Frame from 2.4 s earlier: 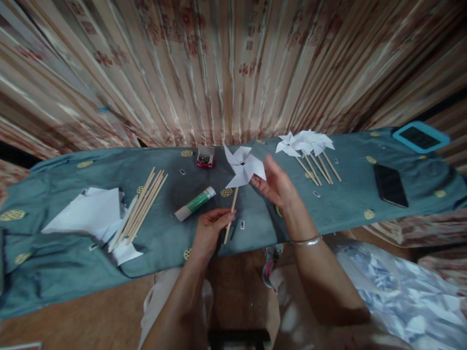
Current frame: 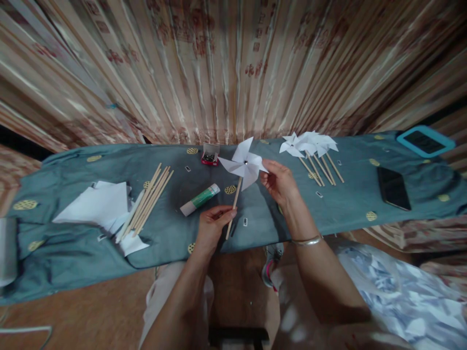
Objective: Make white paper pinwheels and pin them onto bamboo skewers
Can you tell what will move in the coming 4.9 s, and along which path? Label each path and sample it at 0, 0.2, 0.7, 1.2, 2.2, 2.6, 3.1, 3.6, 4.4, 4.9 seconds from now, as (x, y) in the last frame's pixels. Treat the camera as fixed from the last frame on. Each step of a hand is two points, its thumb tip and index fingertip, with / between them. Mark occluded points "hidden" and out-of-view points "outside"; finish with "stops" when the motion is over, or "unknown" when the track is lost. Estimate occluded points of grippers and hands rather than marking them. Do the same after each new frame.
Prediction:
white paper pinwheel on bamboo skewer: (244, 168) (241, 167) (237, 165) (235, 164) (238, 165) (251, 171) (249, 171) (243, 167) (236, 165) (234, 165)
right hand: (260, 163)/(265, 163) (258, 165)/(262, 166) (253, 169)/(257, 172) (244, 176)/(247, 179) (275, 156)/(259, 169) (296, 145)/(271, 150) (297, 146)/(269, 153) (294, 150)/(267, 155) (285, 156)/(262, 165) (276, 162)/(256, 171)

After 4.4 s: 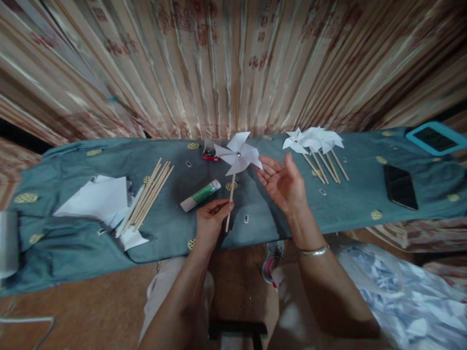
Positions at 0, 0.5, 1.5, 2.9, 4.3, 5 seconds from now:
white paper pinwheel on bamboo skewer: (237, 160) (235, 160) (235, 164) (295, 121) (294, 145) (292, 150)
left hand: (235, 204)/(231, 202) (234, 203)/(230, 201) (235, 203)/(230, 201) (234, 201)/(234, 201) (235, 203)/(234, 201) (227, 221)/(228, 224)
right hand: (289, 151)/(264, 160) (279, 157)/(258, 167) (240, 187)/(239, 193) (294, 159)/(295, 162) (301, 165)/(306, 164) (243, 191)/(244, 193)

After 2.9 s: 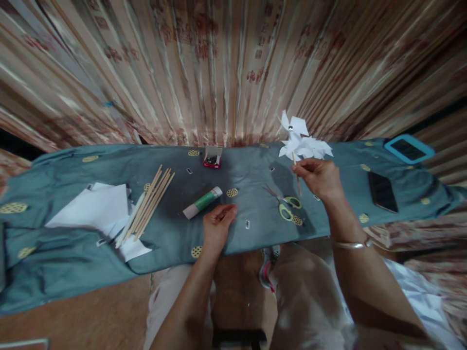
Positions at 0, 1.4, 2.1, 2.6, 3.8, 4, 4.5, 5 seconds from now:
white paper pinwheel on bamboo skewer: (293, 133) (289, 153) stops
white paper square: hidden hidden hidden hidden (92, 214) (102, 208) (106, 209) (109, 209)
left hand: (239, 208)/(237, 207) (239, 209)/(238, 208) (233, 228)/(233, 231) (228, 273)/(231, 274) (122, 226)/(122, 216) (124, 222)/(123, 210) (122, 222)/(126, 214) (112, 220)/(119, 217)
right hand: (292, 167)/(293, 170) (297, 171)/(301, 171) (245, 197)/(245, 199) (239, 202)/(239, 203) stops

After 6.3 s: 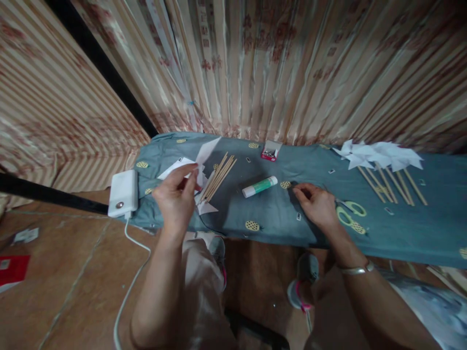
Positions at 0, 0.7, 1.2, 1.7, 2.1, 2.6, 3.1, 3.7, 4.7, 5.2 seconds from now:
white paper square: (204, 158) (312, 210) (308, 206) (305, 203) (305, 203) (304, 204) (303, 204) (303, 204) (307, 208) (306, 209)
left hand: (199, 173)/(201, 170) (313, 223)/(311, 221) (298, 215)/(298, 206) (297, 218)/(302, 210) (302, 230)/(312, 216) (303, 230)/(310, 217) (304, 230)/(308, 218) (302, 232)/(307, 218) (291, 232)/(302, 219) (274, 235)/(287, 217)
right hand: (297, 190)/(295, 190) (318, 226)/(311, 221) (310, 207)/(306, 209) (306, 204)/(304, 206) (307, 203)/(305, 207) (307, 203)/(305, 206) (307, 203)/(304, 206) (306, 203)/(305, 206) (313, 217)/(311, 205) (328, 221)/(320, 211)

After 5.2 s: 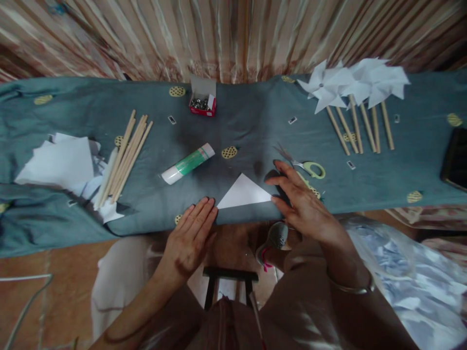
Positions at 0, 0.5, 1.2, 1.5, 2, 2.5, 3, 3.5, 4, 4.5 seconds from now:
white paper square: (244, 193) (242, 197) (251, 191) (246, 187) (243, 198) (233, 192) stops
left hand: (213, 228)/(222, 208) (219, 220)/(222, 200) (237, 198)/(252, 176) (231, 198)/(239, 198) (226, 210)/(232, 204) (223, 209)/(225, 204) (230, 221)/(246, 205) (240, 226)/(246, 202) (240, 226)/(245, 201) (237, 223)/(244, 200)
right hand: (275, 198)/(267, 186) (259, 200)/(260, 193) (264, 202)/(258, 202) (274, 198)/(261, 195) (264, 204)/(253, 200) (254, 195)/(249, 195) (250, 190)/(246, 189) (249, 189)/(244, 184) (248, 187)/(243, 183) (243, 190)/(243, 181)

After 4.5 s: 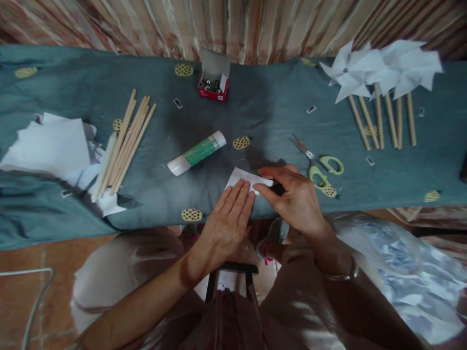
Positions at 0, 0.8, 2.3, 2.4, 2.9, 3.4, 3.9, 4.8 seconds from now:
white paper square: (244, 182) (246, 185) (268, 188) (269, 188) (277, 161) (272, 138) (280, 178) (218, 134)
green-handled scissors: (315, 160) (315, 160) (315, 160) (315, 160) (315, 164) (308, 165) (328, 166) (259, 212)
left hand: (248, 219)/(256, 195) (227, 225)/(237, 202) (265, 200)/(251, 214) (267, 199)/(251, 209) (264, 166)/(255, 177) (259, 147)/(249, 157) (268, 183)/(255, 191) (206, 141)/(204, 142)
right hand: (256, 184)/(256, 174) (278, 183)/(275, 165) (296, 188)/(292, 185) (307, 182)/(304, 170) (320, 179)/(319, 163) (318, 184)/(319, 169) (312, 186)/(308, 173) (260, 254)/(238, 221)

